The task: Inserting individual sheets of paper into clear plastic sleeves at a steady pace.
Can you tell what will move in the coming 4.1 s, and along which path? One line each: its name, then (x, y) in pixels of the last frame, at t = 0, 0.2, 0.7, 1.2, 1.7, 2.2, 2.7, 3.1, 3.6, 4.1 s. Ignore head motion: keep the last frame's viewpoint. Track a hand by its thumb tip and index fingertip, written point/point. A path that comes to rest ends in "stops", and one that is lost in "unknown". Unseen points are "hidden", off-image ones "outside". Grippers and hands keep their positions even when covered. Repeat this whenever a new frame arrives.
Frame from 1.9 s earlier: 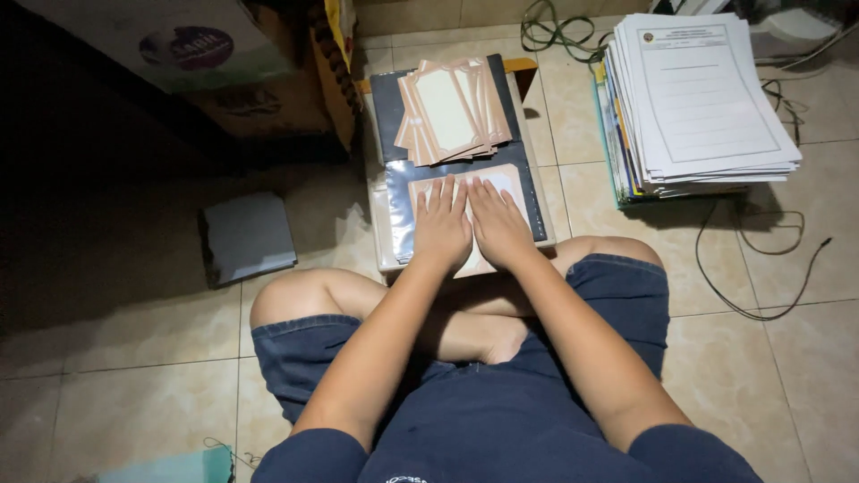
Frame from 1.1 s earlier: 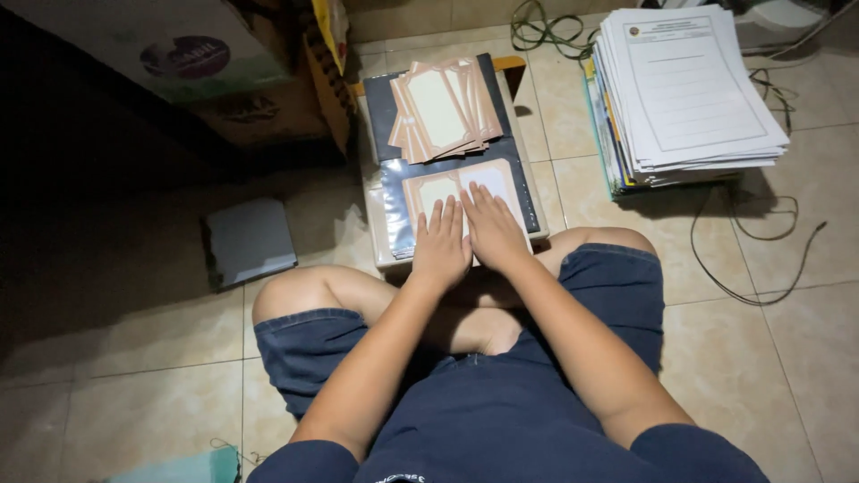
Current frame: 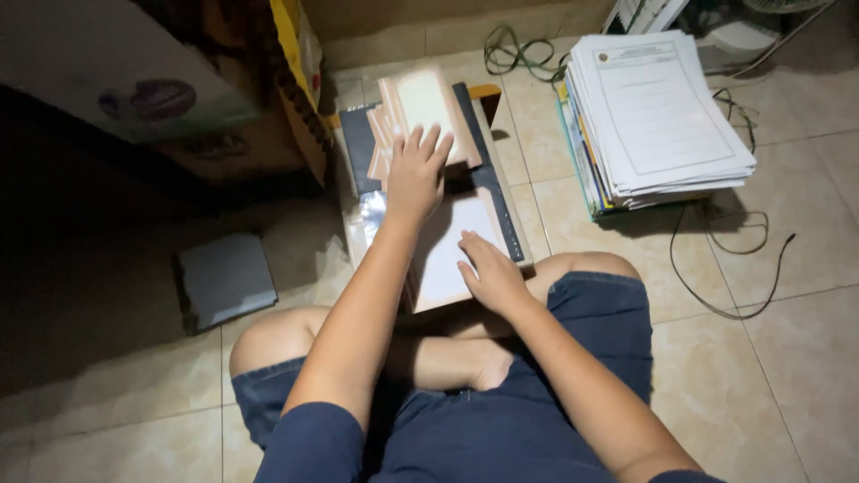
peach-bordered paper card: (424, 115) (428, 139) stops
peach-bordered paper card: (454, 251) (449, 249) (441, 242) (447, 247) (437, 245) (438, 243) (439, 243) (420, 251) stops
left hand: (440, 167)/(450, 140) (455, 193)/(448, 159) (447, 259)/(446, 229) (461, 268)/(443, 230) (447, 235)/(446, 225) (447, 242)/(447, 223) (444, 243)/(441, 224) (437, 243)/(410, 208) (440, 249)/(434, 218) (441, 238)/(433, 209)
right hand: (461, 262)/(461, 242) (461, 262)/(460, 242) (455, 272)/(457, 243) (489, 264)/(504, 250) (446, 279)/(444, 259) (461, 270)/(464, 236) (463, 264)/(457, 236) (461, 277)/(450, 246) (448, 247)/(438, 217) (456, 266)/(448, 237)

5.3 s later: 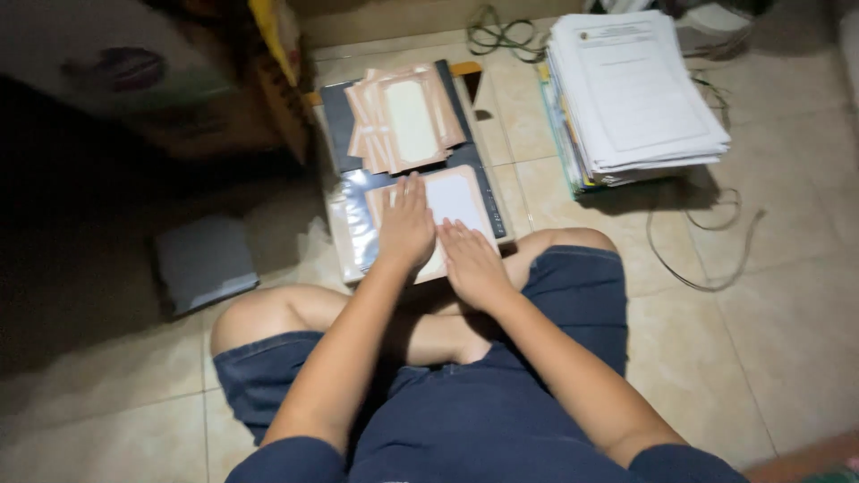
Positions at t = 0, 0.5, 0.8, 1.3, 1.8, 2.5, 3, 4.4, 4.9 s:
left hand: (427, 213)/(420, 183) (422, 218)/(419, 186) (421, 214)/(419, 185) (424, 216)/(420, 184) (424, 217)/(419, 187) (424, 217)/(419, 187) (423, 216)/(418, 186) (421, 215)/(416, 185) (432, 229)/(427, 200)
right hand: (448, 258)/(441, 227) (456, 261)/(431, 234) (447, 229)/(421, 202) (454, 252)/(440, 222) (448, 240)/(436, 211) (448, 241)/(437, 215) (443, 231)/(432, 204) (441, 228)/(430, 202) (444, 238)/(435, 210)

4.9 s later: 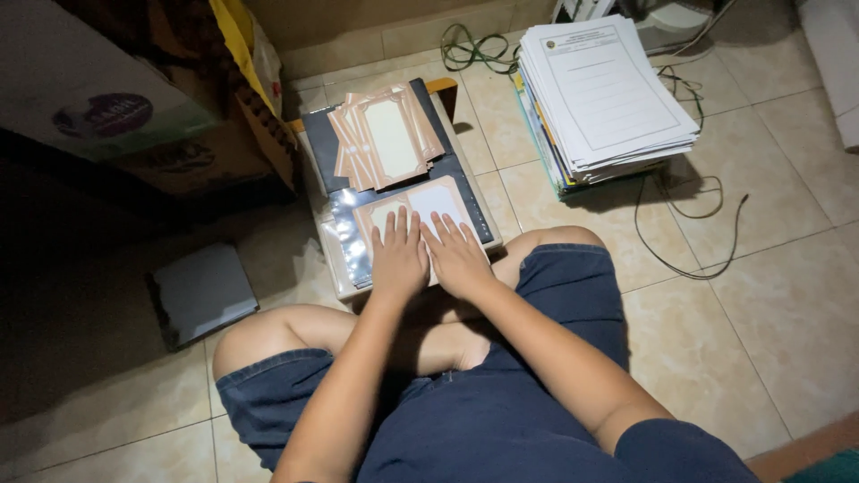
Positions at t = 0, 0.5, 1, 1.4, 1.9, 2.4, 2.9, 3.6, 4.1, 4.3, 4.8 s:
left hand: (422, 244)/(416, 217) (418, 226)/(410, 199) (414, 227)/(405, 199) (421, 248)/(413, 219) (412, 234)/(399, 205) (412, 238)/(396, 210) (412, 240)/(397, 210) (427, 257)/(418, 228) stops
right hand: (434, 251)/(423, 226) (440, 267)/(430, 240) (438, 271)/(427, 241) (427, 242)/(420, 215) (439, 263)/(418, 240) (434, 253)/(411, 229) (422, 225)/(408, 199) (433, 258)/(422, 229) (429, 246)/(417, 222) (430, 249)/(419, 222) (435, 244)/(427, 217)

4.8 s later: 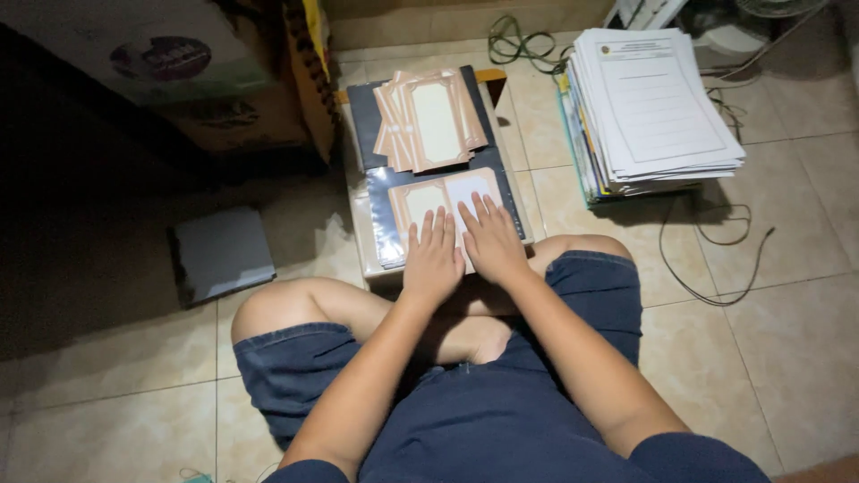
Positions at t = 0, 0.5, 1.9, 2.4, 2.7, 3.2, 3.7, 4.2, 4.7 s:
peach-bordered paper card: (424, 225) (422, 237) (437, 114) stops
peach-bordered paper card: (471, 201) (471, 201) (459, 212) (453, 214) (450, 218) (449, 223) (458, 216) (444, 220) (425, 228)
left hand: (458, 251)/(450, 217) (444, 300)/(452, 251) (469, 237)/(463, 210) (451, 218)/(459, 221) (455, 227)/(453, 221) (456, 231)/(454, 222) (457, 227)/(453, 219) (436, 220)/(440, 210) (448, 228)/(444, 206)
right hand: (466, 234)/(460, 206) (490, 244)/(484, 220) (495, 243)/(509, 219) (471, 257)/(472, 231) (470, 264)/(464, 236) (492, 257)/(501, 234) (478, 256)/(470, 233) (464, 253)/(493, 231) (463, 261)/(453, 230)

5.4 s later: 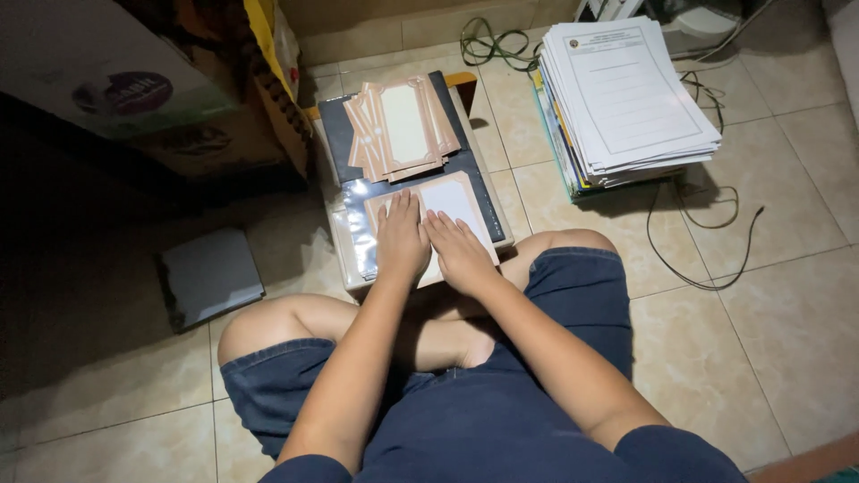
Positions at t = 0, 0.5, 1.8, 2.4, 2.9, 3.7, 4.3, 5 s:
right hand: (445, 249)/(424, 221) (427, 220)/(420, 194) (448, 256)/(425, 229) (453, 265)/(428, 235) (435, 226)/(420, 200) (441, 240)/(426, 216) (434, 230)/(421, 203) (434, 241)/(425, 213)

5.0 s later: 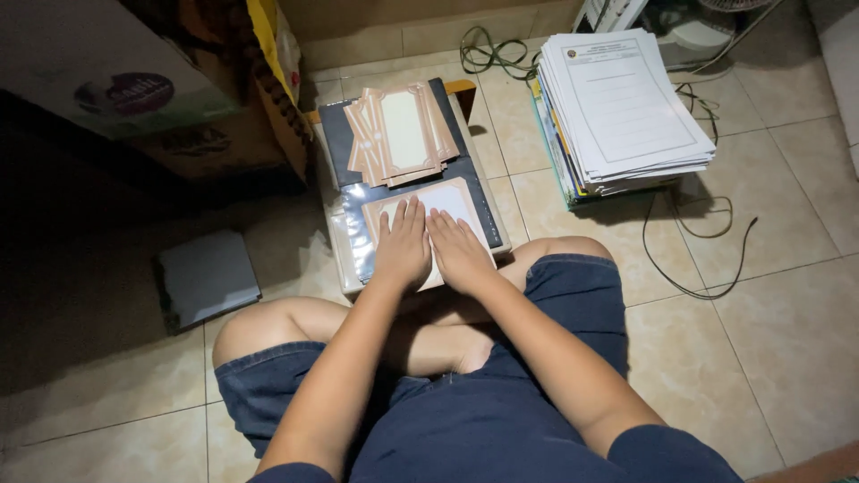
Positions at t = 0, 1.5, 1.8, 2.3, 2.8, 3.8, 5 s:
peach-bordered paper card: (395, 240) (397, 240) (397, 237) (399, 238) (403, 237) (405, 129) (397, 130)
left hand: (425, 234)/(420, 207) (416, 222)/(409, 193) (427, 240)/(416, 209) (427, 217)/(419, 189) (443, 262)/(436, 228) (413, 166)/(428, 144) (416, 219)/(401, 193)
right hand: (437, 247)/(429, 219) (452, 264)/(428, 233) (442, 244)/(431, 214) (450, 267)/(440, 236) (444, 228)/(427, 204) (446, 227)/(430, 205) (489, 261)/(495, 240)

